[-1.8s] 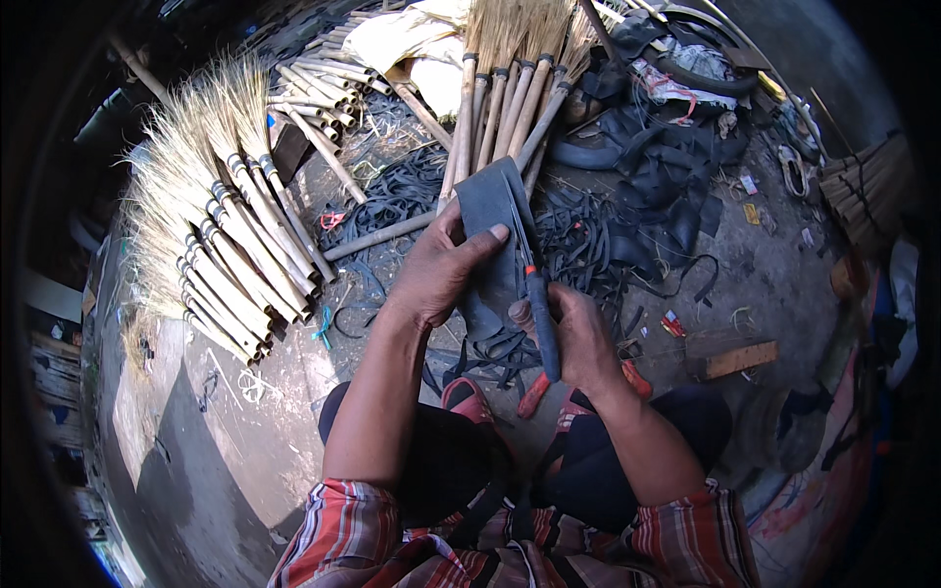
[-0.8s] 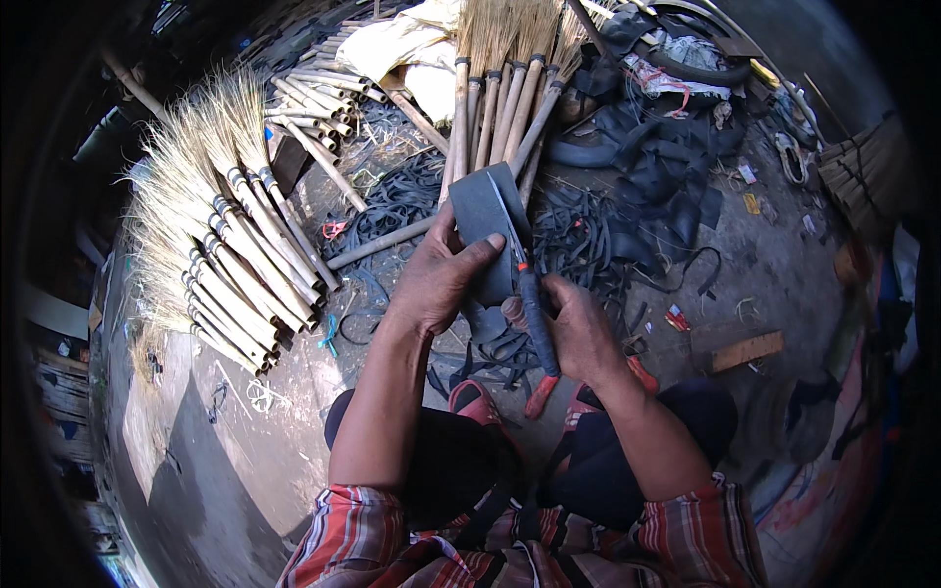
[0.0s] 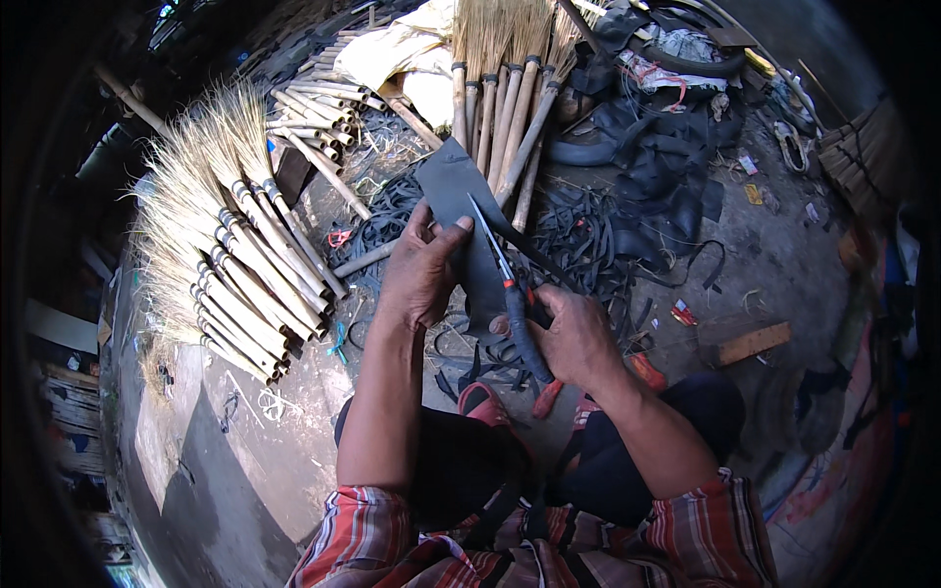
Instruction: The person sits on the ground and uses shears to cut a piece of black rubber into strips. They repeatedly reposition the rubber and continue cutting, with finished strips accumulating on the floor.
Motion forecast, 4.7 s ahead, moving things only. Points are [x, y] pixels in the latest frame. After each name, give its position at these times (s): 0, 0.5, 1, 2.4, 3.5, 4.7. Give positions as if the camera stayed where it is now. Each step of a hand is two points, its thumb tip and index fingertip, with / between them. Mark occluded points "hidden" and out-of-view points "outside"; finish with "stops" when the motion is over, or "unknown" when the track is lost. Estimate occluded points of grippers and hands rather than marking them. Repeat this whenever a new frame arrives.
shears with wrapped orange handles: [512, 285] [513, 282] [517, 278] [566, 235] [559, 241] [522, 283]
flat black rubber piece: [462, 209] [467, 209] [477, 218] [505, 251] [481, 215] [463, 195]
left hand: [473, 221]/[459, 188] [474, 222]/[461, 191] [480, 225]/[469, 194] [512, 248]/[514, 227] [476, 221]/[463, 195] [482, 226]/[449, 189]
right hand: [497, 323]/[534, 310] [503, 317]/[540, 316] [508, 314]/[543, 308] [534, 271]/[543, 268] [537, 283]/[548, 291] [511, 320]/[517, 323]

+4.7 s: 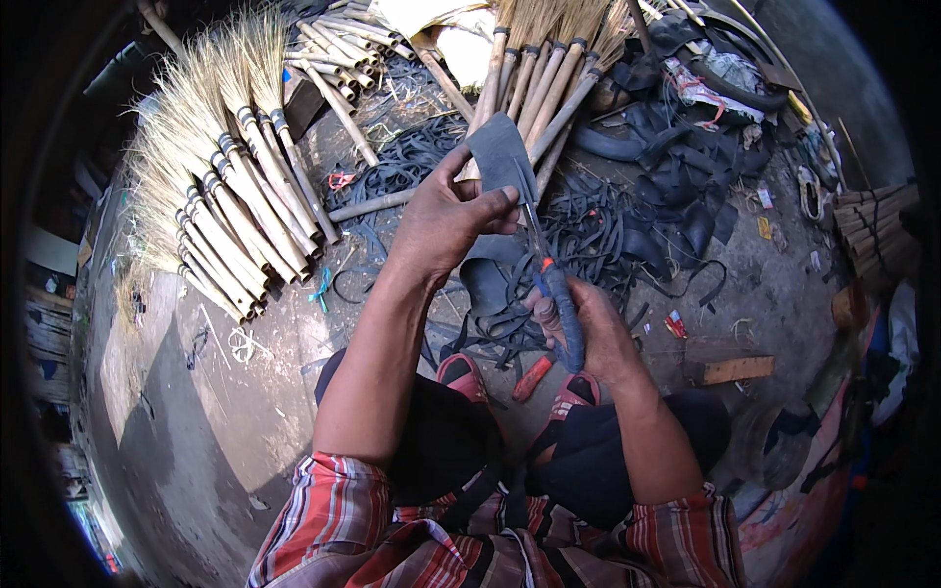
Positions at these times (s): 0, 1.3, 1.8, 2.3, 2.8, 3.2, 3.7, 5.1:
shears with wrapped orange handles: [548, 265] [564, 248] [566, 245] [562, 247] [558, 250] [551, 261] [551, 263] [543, 255]
flat black rubber piece: [501, 159] [539, 192] [540, 200] [536, 199] [532, 199] [518, 180] [515, 181] [521, 203]
left hand: [518, 196]/[485, 149] [547, 217]/[524, 175] [552, 218]/[534, 175] [543, 212]/[545, 181] [543, 212]/[541, 170] [527, 197]/[520, 160] [520, 190]/[508, 160] [529, 213]/[519, 173]
right hand: [533, 302]/[532, 304] [540, 281]/[546, 289] [541, 275]/[546, 284] [535, 277]/[544, 290] [533, 282]/[542, 285] [528, 289]/[537, 300] [526, 296]/[541, 308] [520, 293]/[557, 292]

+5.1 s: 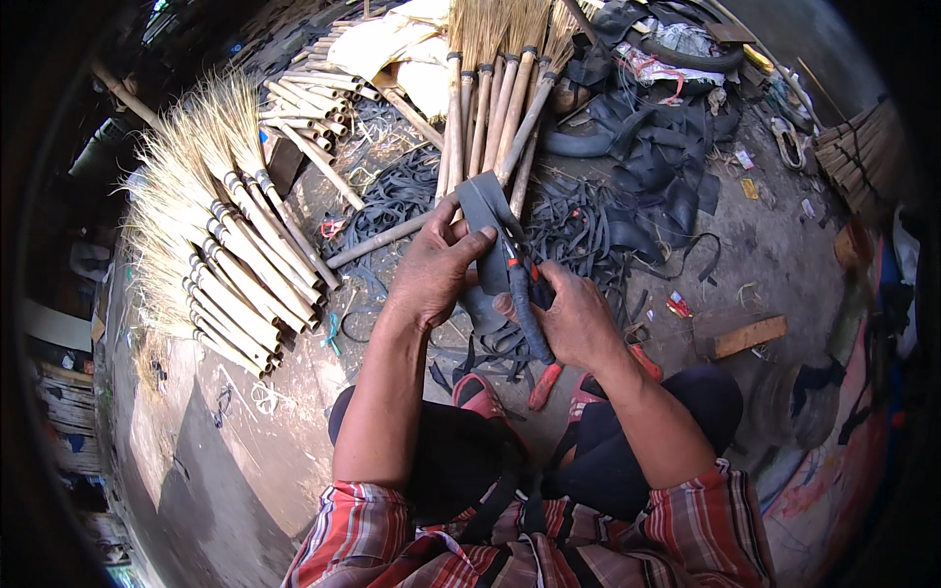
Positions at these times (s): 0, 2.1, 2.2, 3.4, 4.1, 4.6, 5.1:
shears with wrapped orange handles: [516, 265] [537, 251] [537, 251] [618, 204] [530, 280] [528, 277] [525, 270]
flat black rubber piece: [485, 220] [510, 224] [511, 224] [519, 215] [456, 182] [476, 185] [480, 191]
left hand: [492, 228]/[480, 192] [516, 245]/[507, 198] [517, 244]/[507, 199] [507, 219]/[518, 202] [455, 195]/[439, 180] [484, 205]/[461, 182] [491, 217]/[472, 186]
right hand: [498, 304]/[539, 297] [517, 285]/[548, 290] [519, 282]/[548, 289] [591, 224]/[592, 245] [521, 322]/[517, 309] [520, 324]/[516, 312] [514, 315]/[521, 312]

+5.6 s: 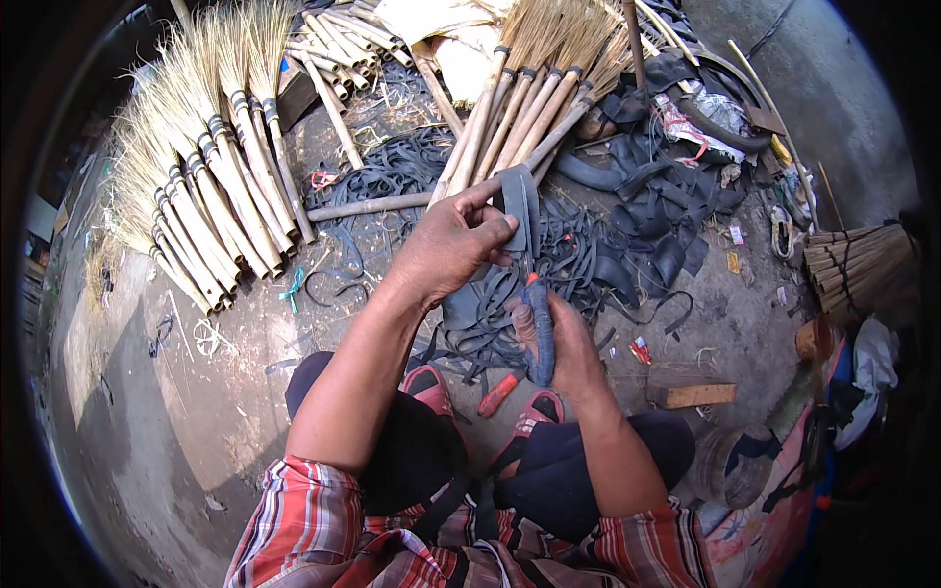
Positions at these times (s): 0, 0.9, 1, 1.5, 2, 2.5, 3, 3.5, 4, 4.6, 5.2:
shears with wrapped orange handles: [532, 279] [531, 285] [529, 283] [530, 286] [538, 278] [529, 278] [517, 279] [512, 285] stops
flat black rubber piece: [516, 206] [509, 204] [509, 201] [504, 206] [518, 226] [512, 218] [502, 214] [496, 210] [495, 199] stops
left hand: [520, 222]/[512, 187] [511, 207]/[508, 182] [512, 212]/[509, 181] [506, 205]/[497, 179] [519, 232]/[526, 212] [514, 231]/[518, 201] [502, 221]/[515, 201] [493, 209]/[505, 191] [493, 202]/[498, 187] [489, 203]/[487, 181] [488, 205]/[489, 182]
right hand: [505, 313]/[510, 313] [505, 323]/[517, 319] [503, 319]/[514, 319] [509, 322]/[513, 320] [510, 312]/[520, 317] [504, 307]/[518, 310] [496, 315]/[520, 306] [488, 323]/[525, 316] stops

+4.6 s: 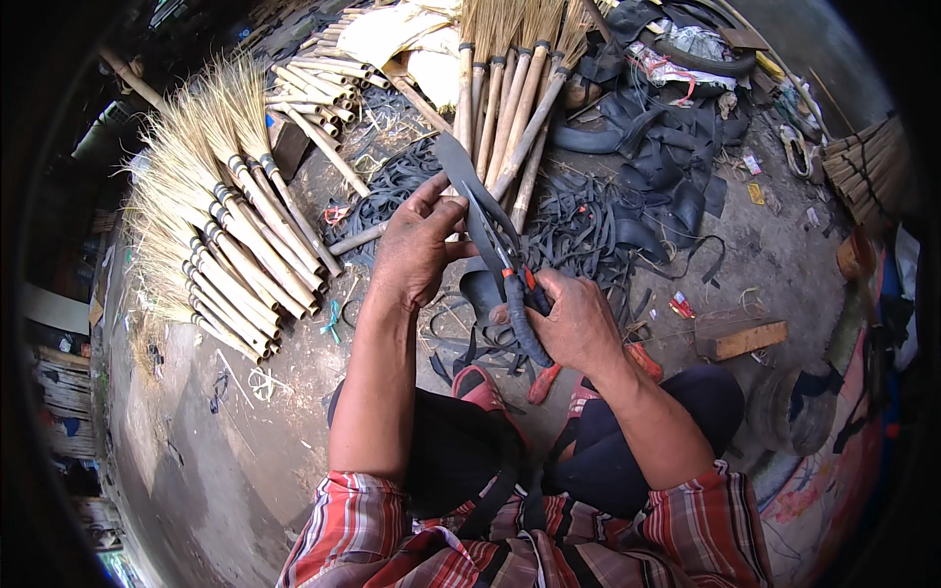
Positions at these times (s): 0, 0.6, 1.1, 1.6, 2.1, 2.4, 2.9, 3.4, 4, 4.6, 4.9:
shears with wrapped orange handles: [512, 273] [511, 271] [512, 273] [515, 271] [530, 259] [562, 232] [758, 181] [784, 197] [686, 179] [728, 252] [714, 251]
flat black rubber piece: [472, 191] [472, 190] [471, 197] [486, 210] [511, 218] [532, 210] hidden hidden hidden hidden hidden
rounded black rubber piece: [481, 291] [481, 291] [481, 291] [481, 291] [481, 291] [481, 291] [481, 291] [489, 267] [529, 210] [537, 245] [521, 259]
left hand: [467, 198]/[466, 178] [468, 200]/[468, 178] [469, 198]/[473, 181] [474, 197]/[476, 175] [503, 209]/[505, 184] [533, 207]/[537, 182] [511, 211]/[507, 216] [487, 259]/[482, 271] [508, 206]/[504, 202] [535, 232]/[520, 225] [539, 267]/[539, 273]
right hand: [497, 315]/[536, 301] [495, 311]/[541, 298] [492, 312]/[540, 306] [497, 313]/[544, 306] [512, 295]/[553, 296] [548, 267]/[563, 273] [721, 202]/[704, 217] [754, 207]/[735, 210] [666, 211]/[672, 209] [720, 281]/[723, 277] [698, 266]/[703, 267]

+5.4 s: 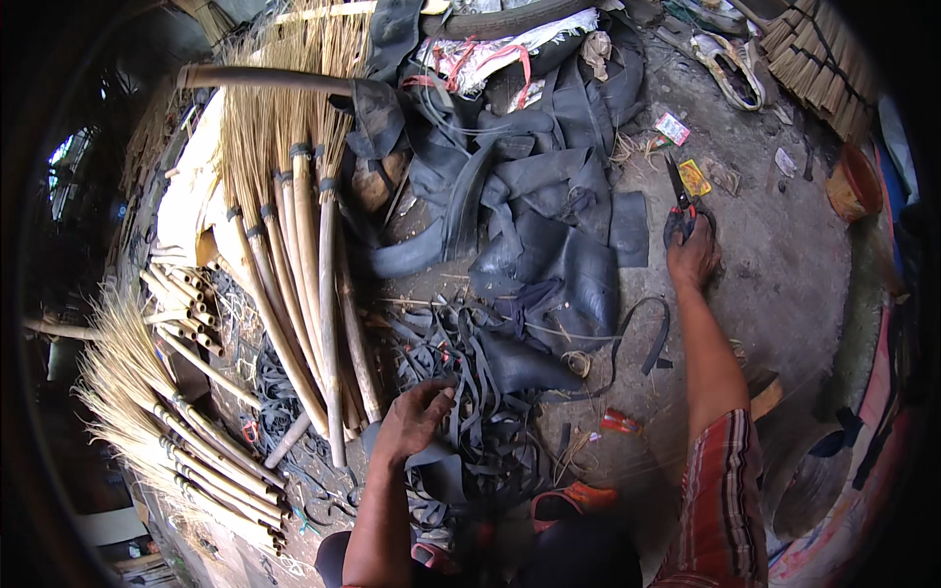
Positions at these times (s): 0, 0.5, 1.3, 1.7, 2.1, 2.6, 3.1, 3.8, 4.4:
shears with wrapped orange handles: [685, 207] [672, 213] [674, 218] [677, 219] [674, 221] [669, 228] [667, 227] [656, 216] [656, 222]
long black inner tube strip: [466, 198] [485, 162] [539, 105] [456, 173] [555, 102] [555, 102] [555, 102] [555, 102] hidden
wide curved black inner tube section: [623, 81] [623, 81] [623, 81] [623, 81] [623, 81] [612, 84] [634, 103] [573, 189] [583, 209]
left hand: [448, 393]/[448, 390] [544, 145]/[521, 156] [507, 105]/[509, 107] [377, 244]/[384, 249] [495, 93]/[490, 91] [616, 51]/[587, 47] [645, 73]/[631, 86] [519, 178]/[494, 196] [546, 64]/[538, 75]
right hand: [678, 234]/[696, 216] [667, 234]/[690, 219] [667, 239]/[692, 224] [669, 239]/[693, 225] [668, 238]/[690, 228] [667, 238]/[686, 236] [667, 240]/[686, 236] [660, 239]/[678, 223] [661, 241]/[676, 227]

